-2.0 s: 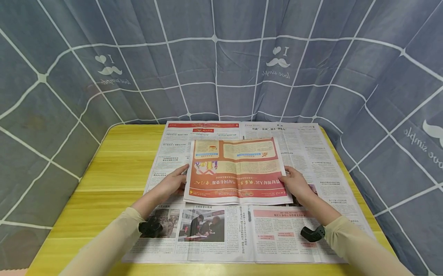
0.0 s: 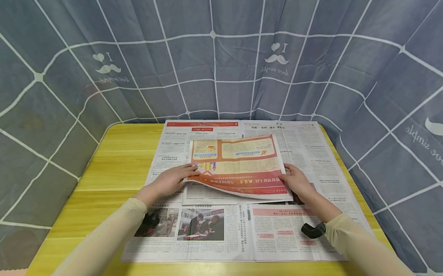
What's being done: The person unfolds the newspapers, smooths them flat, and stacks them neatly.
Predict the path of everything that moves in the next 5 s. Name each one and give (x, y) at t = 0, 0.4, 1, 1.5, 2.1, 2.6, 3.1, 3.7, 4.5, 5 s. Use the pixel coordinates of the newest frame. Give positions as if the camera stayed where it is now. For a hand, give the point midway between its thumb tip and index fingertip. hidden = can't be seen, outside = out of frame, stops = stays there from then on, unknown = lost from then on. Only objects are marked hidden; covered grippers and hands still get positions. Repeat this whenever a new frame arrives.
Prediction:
newspaper with red masthead and orange back page: (236, 168) (236, 166) (235, 168) (235, 168) (235, 164) (235, 159) (236, 160) (235, 163) (240, 167) (241, 169)
left hand: (191, 176) (193, 172) (193, 163) (192, 161) (192, 152) (188, 138) (187, 132) (189, 133) (195, 145) (196, 144)
right hand: (280, 168) (283, 167) (277, 163) (272, 159) (272, 150) (275, 145) (275, 147) (276, 147) (279, 150) (279, 154)

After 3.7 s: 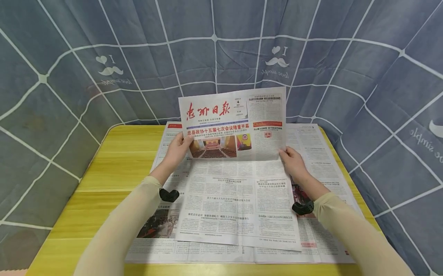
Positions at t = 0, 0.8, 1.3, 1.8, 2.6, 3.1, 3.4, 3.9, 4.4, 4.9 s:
newspaper with red masthead and orange back page: (236, 165) (241, 168) (242, 170) stops
left hand: (190, 135) (196, 146) (197, 145) (198, 147) (195, 147) (217, 153) (241, 170) (246, 175) (248, 177) unknown
right hand: (277, 149) (280, 152) (279, 155) (280, 157) (279, 161) (279, 161) (279, 161) (279, 161) (283, 154) (278, 154)

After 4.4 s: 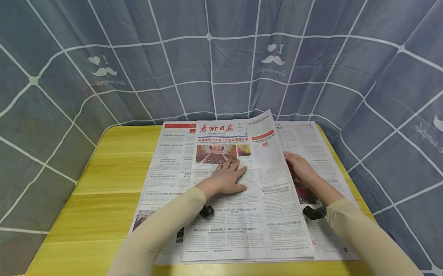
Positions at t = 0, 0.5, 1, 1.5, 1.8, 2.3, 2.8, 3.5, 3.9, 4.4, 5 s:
newspaper with red masthead and orange back page: (241, 173) (240, 173) (239, 173) (239, 175) (241, 178) (247, 178) (250, 179) (244, 180) (244, 178) (248, 178) (249, 180)
right hand: (280, 153) (275, 153) (272, 154) (272, 155) (269, 154) (265, 153) (272, 153) (290, 149) (310, 142) (335, 137) (348, 142)

